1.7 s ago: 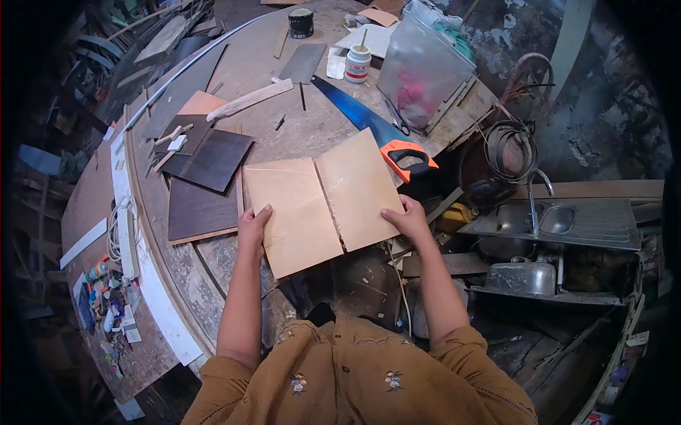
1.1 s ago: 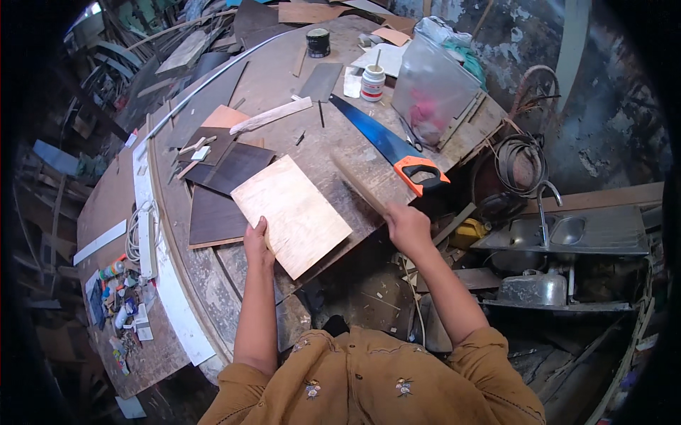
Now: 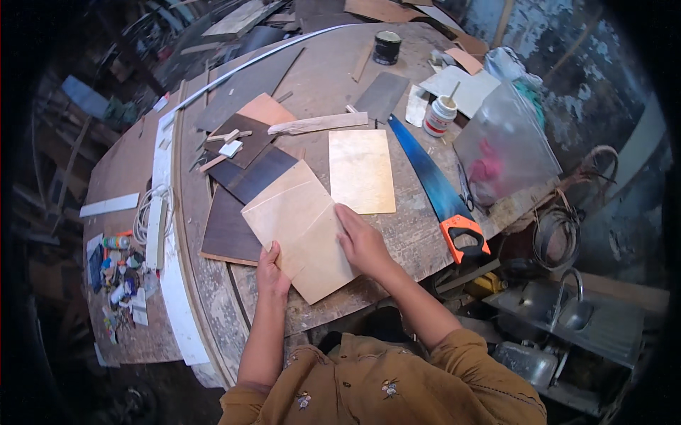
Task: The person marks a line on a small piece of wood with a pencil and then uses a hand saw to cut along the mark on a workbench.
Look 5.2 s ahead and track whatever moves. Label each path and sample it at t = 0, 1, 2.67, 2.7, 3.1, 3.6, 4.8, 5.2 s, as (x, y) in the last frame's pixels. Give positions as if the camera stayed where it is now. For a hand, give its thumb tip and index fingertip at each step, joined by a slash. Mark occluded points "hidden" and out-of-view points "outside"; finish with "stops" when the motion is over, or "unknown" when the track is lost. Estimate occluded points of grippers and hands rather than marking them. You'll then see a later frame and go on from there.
plywood panel with reddish-brown veneer: (303, 229) (346, 244) (362, 244) (363, 246) (361, 257) stops
narrow wooden strip: (318, 123) (318, 123) (318, 123) (318, 123) (318, 123) (318, 123) (361, 243) (362, 248)
left hand: (276, 241)/(275, 232) (299, 278)/(298, 264) (322, 283)/(317, 274) (323, 282)/(317, 273) (323, 297)/(319, 291) (318, 299)/(315, 296) (321, 295)/(319, 291) (329, 298)/(326, 294)
right hand: (341, 233)/(340, 205) (399, 235)/(400, 214) (410, 243)/(411, 235) (411, 241)/(412, 234) (412, 246)/(414, 242) (411, 240)/(415, 238) (391, 262)/(389, 242) (390, 283)/(389, 257)

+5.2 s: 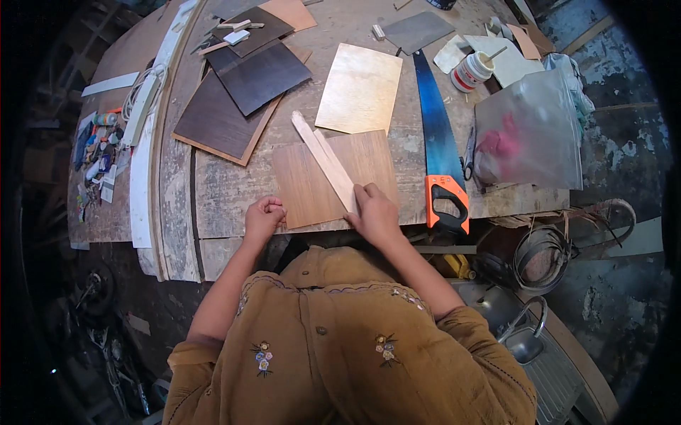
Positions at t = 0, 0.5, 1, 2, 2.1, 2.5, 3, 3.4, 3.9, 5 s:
plywood panel with reddish-brown veneer: (334, 180) (336, 182) (312, 195) (306, 185) stops
narrow wooden strip: (330, 167) (305, 179) (311, 184) (303, 178) (295, 181) (306, 161) (322, 175) (309, 190) (294, 182) (263, 198)
left hand: (283, 210)/(282, 205) (289, 216)/(282, 213) (265, 233)/(261, 231) (291, 194)/(286, 181) (312, 192)/(306, 177) (323, 184)/(329, 163) (324, 179)/(332, 173) (306, 184)/(312, 203) (284, 177)/(300, 189) (258, 226)/(253, 218)
right hand: (349, 217)/(359, 189) (319, 232)/(328, 198) (338, 233)/(340, 197) (361, 213)/(354, 192) (352, 220)/(345, 200) (337, 230)/(330, 218) (352, 199)/(349, 179) (364, 204)/(360, 185) (369, 125)/(395, 103) (334, 182)/(334, 139)

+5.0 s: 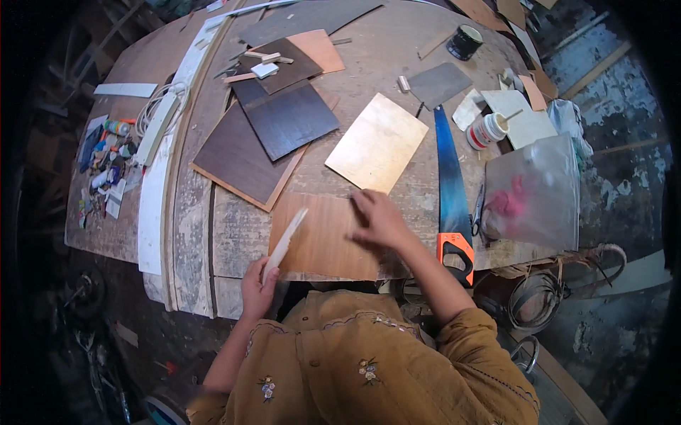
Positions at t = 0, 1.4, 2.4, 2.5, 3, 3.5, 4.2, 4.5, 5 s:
pale plywood panel: (377, 145) (382, 147) (457, 197) (464, 214) (350, 252) (333, 254) (353, 251) (346, 251) (343, 250)
plywood panel with reddish-brown veneer: (323, 237) (299, 150) stops
narrow wooden strip: (284, 244) (288, 264) (372, 255) (374, 257) (400, 257) stops
left hand: (278, 271)/(272, 262) (279, 289)/(274, 277) (371, 265)/(368, 239) (364, 264)/(364, 236) (320, 268)/(312, 235) (304, 268)/(302, 235) (302, 277)/(301, 244) stops
right hand: (354, 234)/(357, 193) (399, 144)/(420, 111) (489, 251)/(487, 234) (484, 272)/(483, 254) (348, 303)/(348, 289) (325, 294)/(323, 285) (340, 294)/(343, 284) (333, 294)/(337, 284) (330, 293)/(333, 283)

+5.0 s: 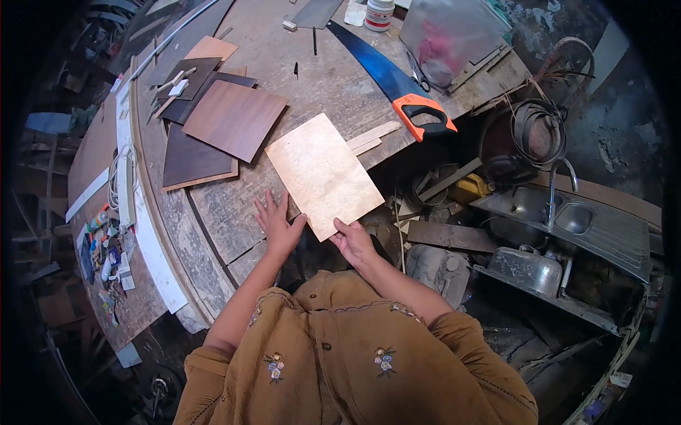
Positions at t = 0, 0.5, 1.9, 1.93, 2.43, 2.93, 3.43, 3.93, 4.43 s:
black pen: (315, 41) (315, 41) (315, 41) (315, 41) (305, 55) (376, 118) (373, 145) stops
left hand: (305, 220)/(285, 192) (335, 177)/(322, 144) (347, 179)/(334, 148) stops
right hand: (336, 219)/(334, 210) (334, 220)/(331, 214) (318, 87)/(318, 91) (318, 79)/(318, 81) (313, 51)/(311, 50) (368, 117)/(373, 119) (365, 146)/(364, 145) (369, 143)/(365, 138) (367, 145)/(362, 144)

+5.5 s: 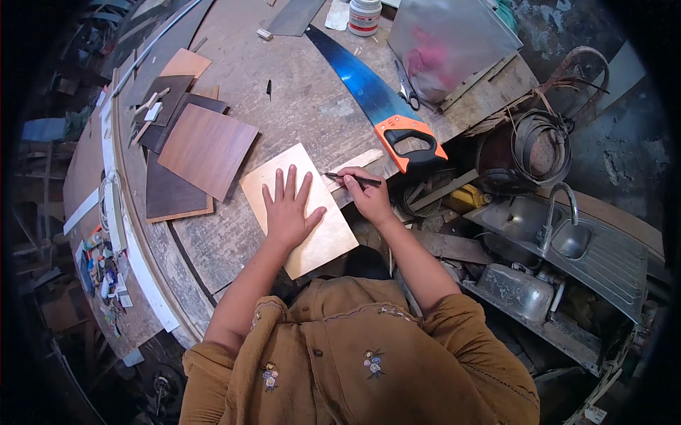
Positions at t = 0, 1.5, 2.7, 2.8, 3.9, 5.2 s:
narrow wooden strip: (339, 173) (339, 173) (311, 193) (311, 193) (272, 194) (283, 205)
black pen: (353, 178) (379, 178) (332, 167) (332, 169) (301, 209) (336, 138)
right hand: (347, 177)/(341, 174) (362, 181)/(362, 182) (342, 186)/(336, 157) (344, 192)/(336, 160) (289, 223)/(297, 221) (328, 151)/(335, 144)

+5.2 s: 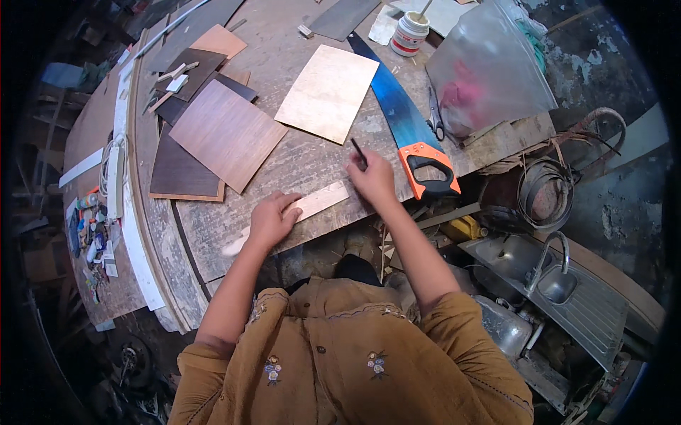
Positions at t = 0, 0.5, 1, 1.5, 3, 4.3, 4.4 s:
pale plywood panel: (328, 92) (323, 92) (320, 89) (352, 129) (334, 194) (350, 215) (349, 215)
narrow wooden strip: (298, 210) (276, 213) (282, 212) (282, 212) (284, 215) (284, 225) (284, 225)
black pen: (360, 153) (367, 101) (363, 128) (414, 144) (398, 229) (421, 245) (420, 245)
left hand: (298, 214)/(297, 199) (237, 246)/(226, 228) (251, 251)/(242, 234) (272, 238)/(265, 225) (288, 230)/(280, 205) (289, 236)/(292, 219) (290, 236)/(294, 219)
right hand: (347, 164)/(355, 157) (346, 100)/(356, 112) (346, 95)/(352, 102) (393, 143)/(401, 143) (377, 234)/(381, 228) (402, 245)/(403, 238) (401, 246)/(402, 238)

